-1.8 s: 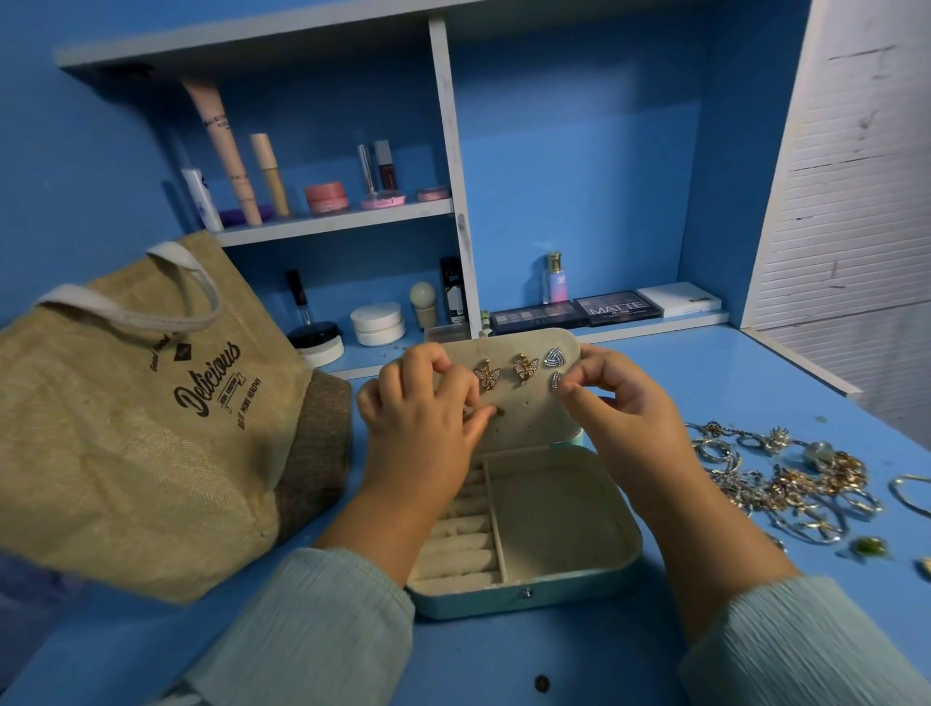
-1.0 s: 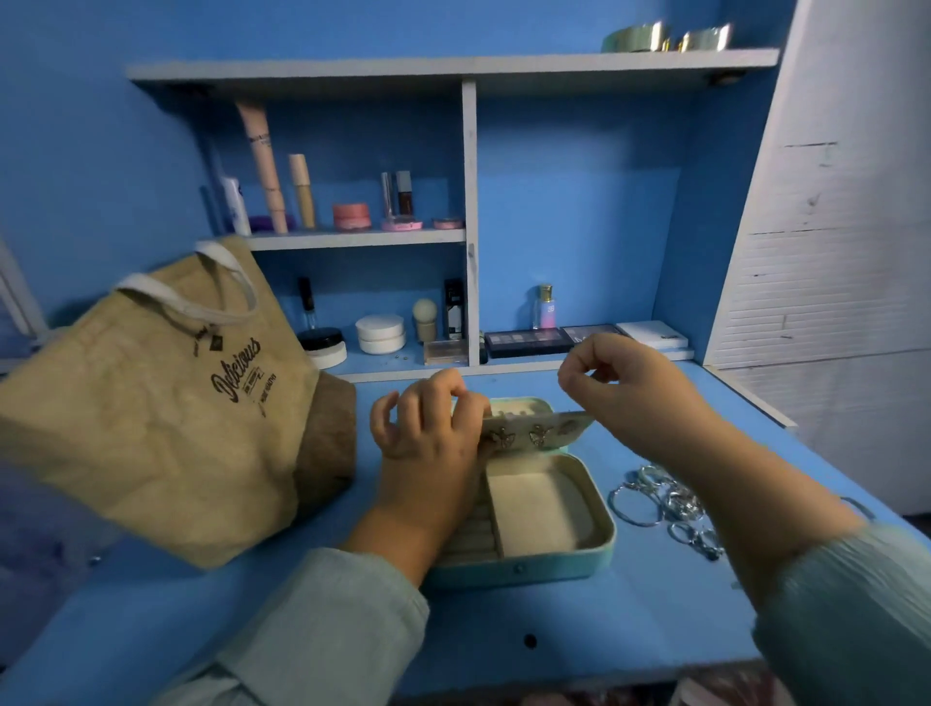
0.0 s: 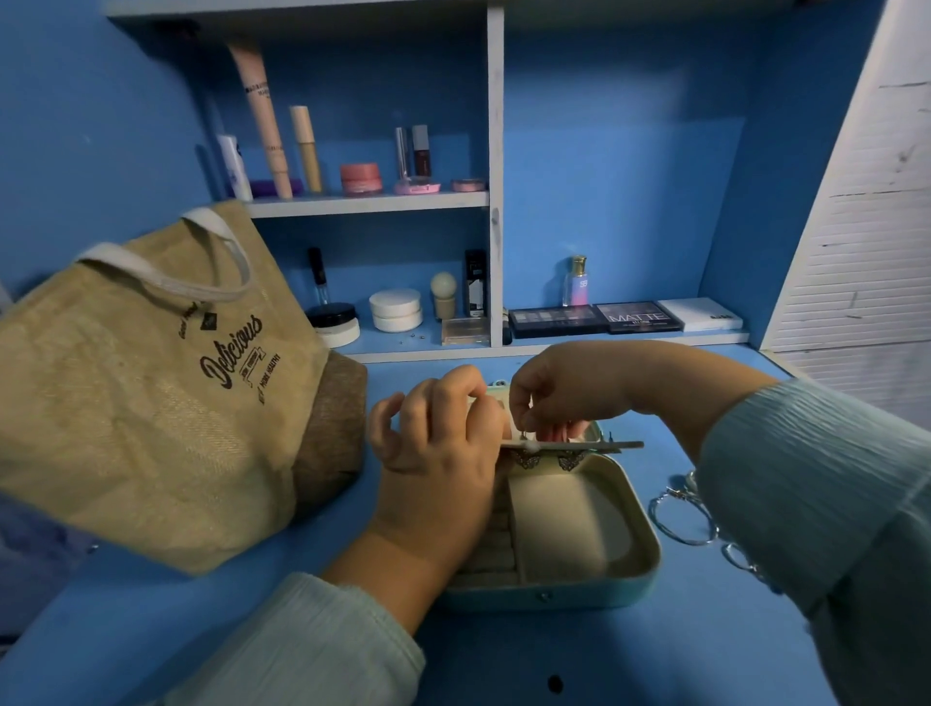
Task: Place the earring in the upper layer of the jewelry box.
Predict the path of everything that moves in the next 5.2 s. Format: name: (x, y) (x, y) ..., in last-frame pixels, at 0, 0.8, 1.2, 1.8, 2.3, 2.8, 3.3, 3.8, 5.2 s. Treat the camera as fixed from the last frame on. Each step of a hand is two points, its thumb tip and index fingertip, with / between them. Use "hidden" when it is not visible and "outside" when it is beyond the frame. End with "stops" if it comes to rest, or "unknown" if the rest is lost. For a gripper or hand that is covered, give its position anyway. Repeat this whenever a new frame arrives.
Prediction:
cream earring panel of the teal jewelry box: (529, 447) (529, 444) (531, 444) (532, 440) (530, 425) (523, 428) (539, 445) (489, 458) (478, 460)
left hand: (473, 400)/(480, 421) (481, 420)/(480, 417) (481, 426)/(480, 419) (478, 432)/(476, 421) (478, 426)/(480, 409) (562, 482)/(510, 410) (547, 481)/(543, 482) (677, 536)/(663, 528) (804, 614)/(787, 610)
right hand: (519, 423)/(518, 428) (514, 431)/(511, 436) (514, 430)/(513, 438) (515, 425)/(513, 435) (579, 386)/(570, 407) (631, 432)/(616, 436) (653, 471)/(636, 480) (733, 487)/(724, 499) outside

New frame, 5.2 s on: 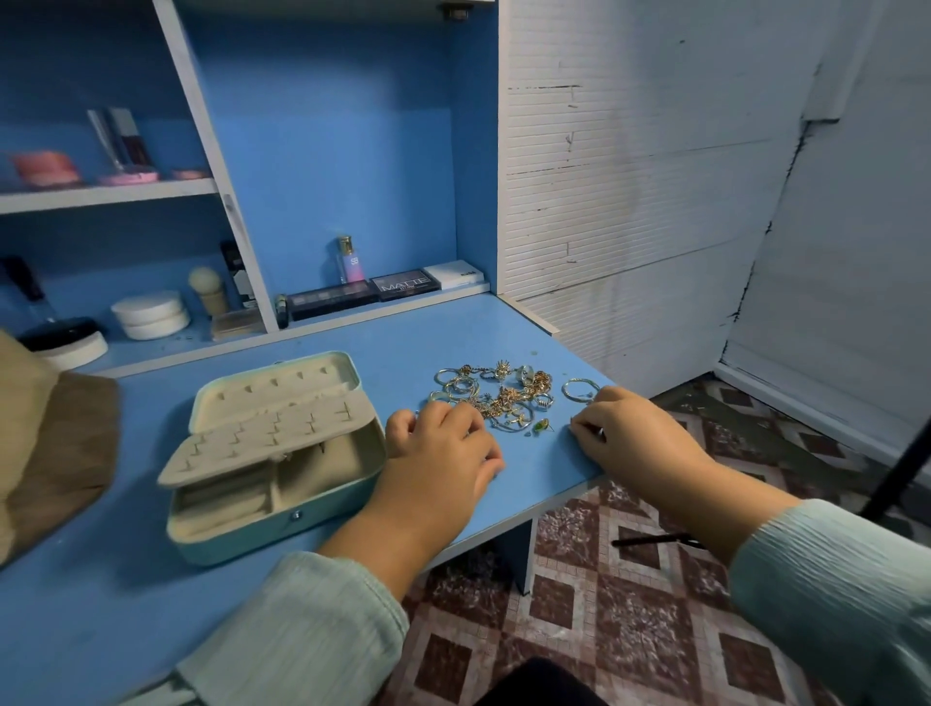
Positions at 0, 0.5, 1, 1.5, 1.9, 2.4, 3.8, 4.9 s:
cream earring panel of the teal jewelry box: (271, 435) (271, 435) (311, 394) (302, 375) (302, 373) (302, 373) (300, 386) (299, 413)
left hand: (492, 463)/(485, 465) (376, 444)/(367, 453) (259, 379)/(270, 387) (253, 344)/(256, 350) (251, 339)/(256, 343) (252, 339)/(253, 341) (211, 282)/(231, 295) (311, 376)/(316, 376)
right hand: (578, 412)/(585, 431) (438, 406)/(437, 421) (345, 396)/(336, 406) (315, 371)/(304, 379) (307, 382)/(299, 379) (305, 374)/(297, 375) (307, 369)/(329, 359) (317, 395)/(331, 376)

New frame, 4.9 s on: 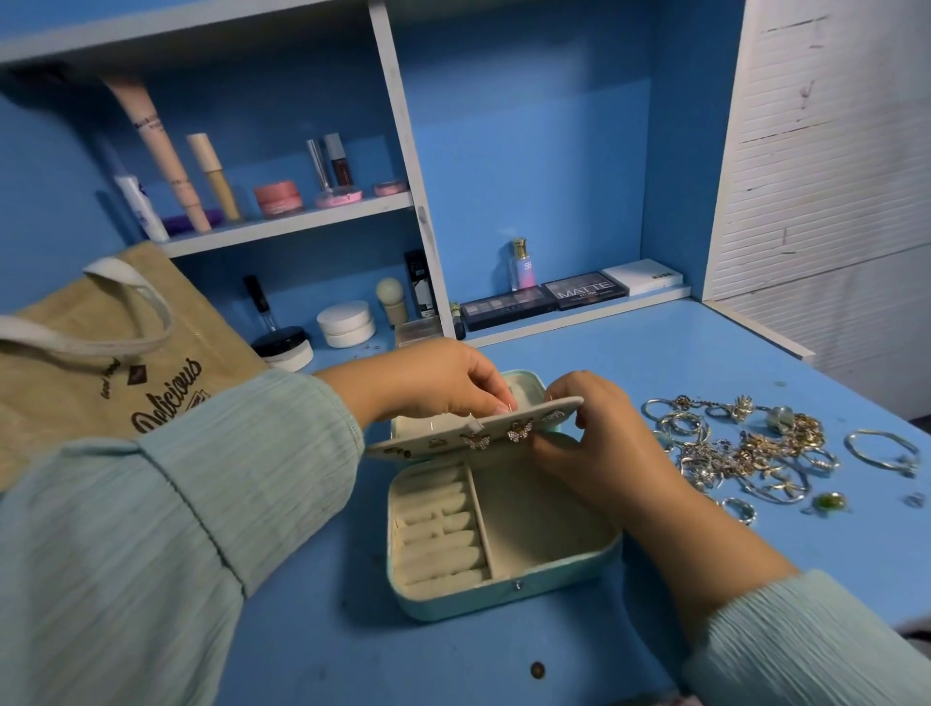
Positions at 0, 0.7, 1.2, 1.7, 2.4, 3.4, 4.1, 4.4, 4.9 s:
cream earring panel of the teal jewelry box: (477, 431) (477, 430) (473, 429) (479, 431) (479, 426) (490, 414) (560, 446) (430, 484) (486, 483)
left hand: (515, 407)/(523, 409) (518, 411)/(525, 416) (512, 414)/(519, 417) (511, 427)/(517, 434) (510, 424)/(514, 436) (525, 368)/(530, 374) (552, 444)/(560, 451) (632, 471)/(627, 463) (836, 508)/(828, 473)
right hand: (520, 429)/(539, 409) (523, 432)/(539, 411) (526, 426)/(542, 410) (526, 427)/(544, 412) (528, 420)/(544, 409) (574, 396)/(566, 399) (606, 434)/(598, 441) (721, 464)/(724, 475) outside

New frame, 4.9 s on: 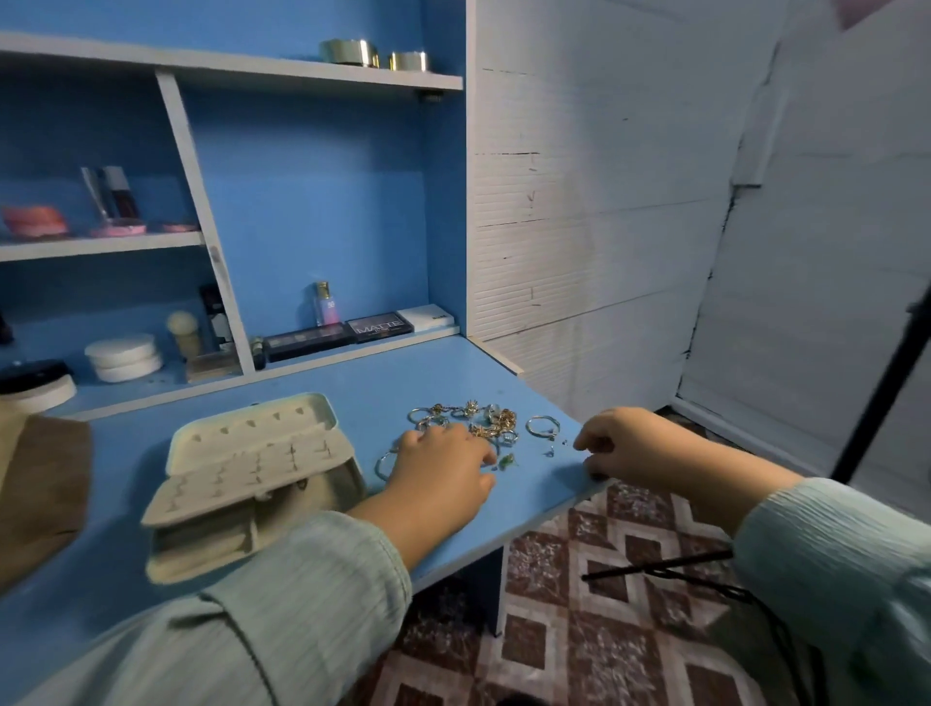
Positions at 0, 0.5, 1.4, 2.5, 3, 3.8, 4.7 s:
green and gold stud earring: (505, 461) (504, 459) hidden (464, 446) (464, 443) (441, 456) (448, 469)
left hand: (497, 459)/(500, 441) (515, 448)/(511, 427) (500, 441)/(506, 440) (479, 420)/(485, 419) (475, 417)/(486, 413) (463, 436)/(474, 422) (451, 463)/(454, 432)
right hand: (583, 461)/(573, 445) (595, 441)/(576, 431) (572, 423)/(561, 417) (545, 407)/(536, 410) (546, 391)/(547, 398) (522, 423)/(515, 428) (507, 453)/(500, 452)

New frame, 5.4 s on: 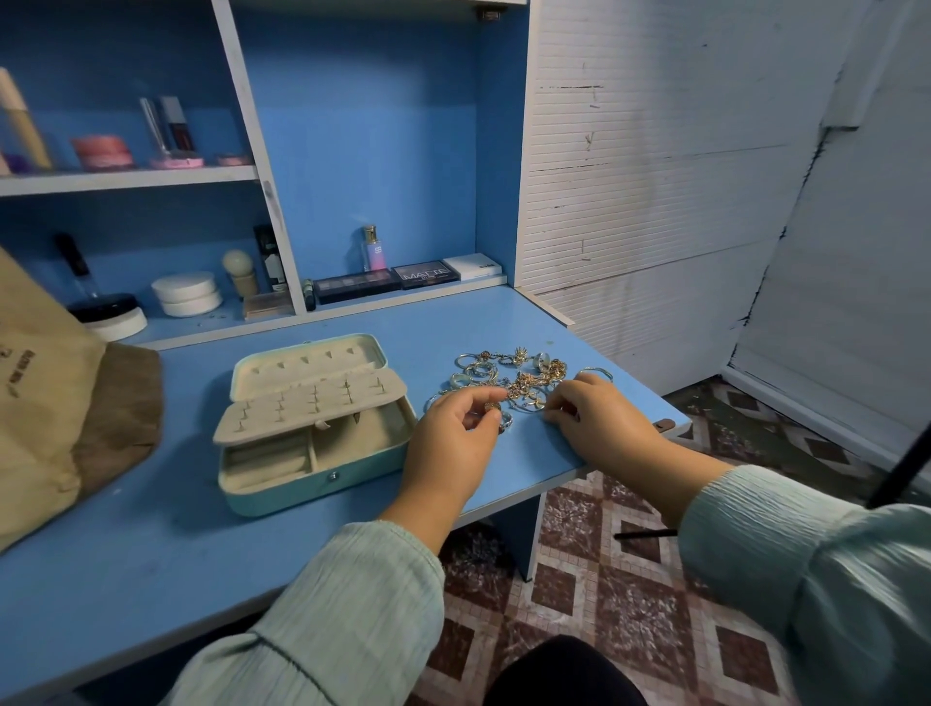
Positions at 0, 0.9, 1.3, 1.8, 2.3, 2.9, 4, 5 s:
cream earring panel of the teal jewelry box: (311, 405) (311, 405) (311, 405) (307, 361) (300, 334) (302, 338) (300, 335) (301, 365)
green and gold stud earring: (495, 409) (468, 401) (394, 417) (353, 384) (352, 365) (365, 359) (362, 350) hidden
left hand: (496, 403)/(510, 388) (472, 405)/(485, 382) (405, 415)/(420, 388) (366, 388)/(368, 378) (344, 357)/(360, 349) (355, 379)/(365, 358) (355, 357)/(338, 331) (362, 357)/(337, 327)
right hand: (547, 402)/(545, 407) (497, 374)/(482, 379) (420, 368)/(405, 378) (398, 322)/(380, 328) (387, 297)/(373, 296) (395, 303)/(385, 302) (395, 303)/(383, 302) (398, 312)/(387, 310)

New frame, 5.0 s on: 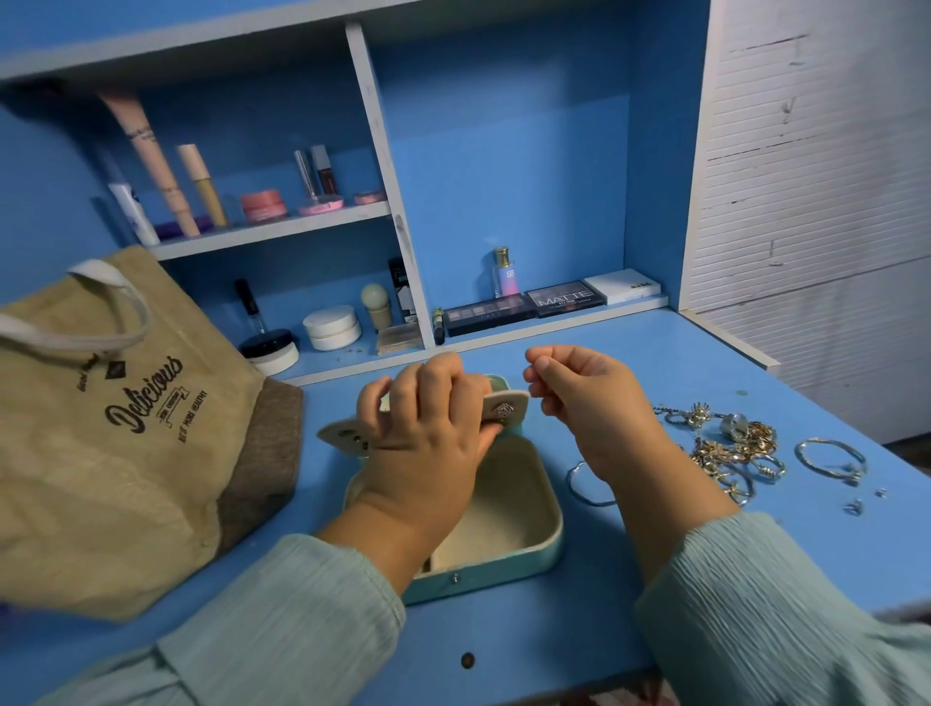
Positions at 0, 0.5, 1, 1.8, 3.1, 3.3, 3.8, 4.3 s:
cream earring panel of the teal jewelry box: (425, 422) (425, 432) (425, 435) (427, 434) (422, 441) (422, 449) (393, 475) (414, 485)
left hand: (492, 414)/(464, 385) (495, 410)/(461, 393) (491, 408)/(460, 391) (458, 408)/(463, 394) (522, 436)/(484, 403) (500, 426)/(490, 419) (513, 464)/(523, 466) (570, 476)/(579, 476)
right hand: (536, 360)/(523, 360) (496, 401)/(490, 410) (500, 413)/(495, 418) (496, 417)/(487, 428) (627, 422)/(618, 432) (690, 468)/(686, 472) (751, 517)/(733, 517) (778, 502)/(753, 498)

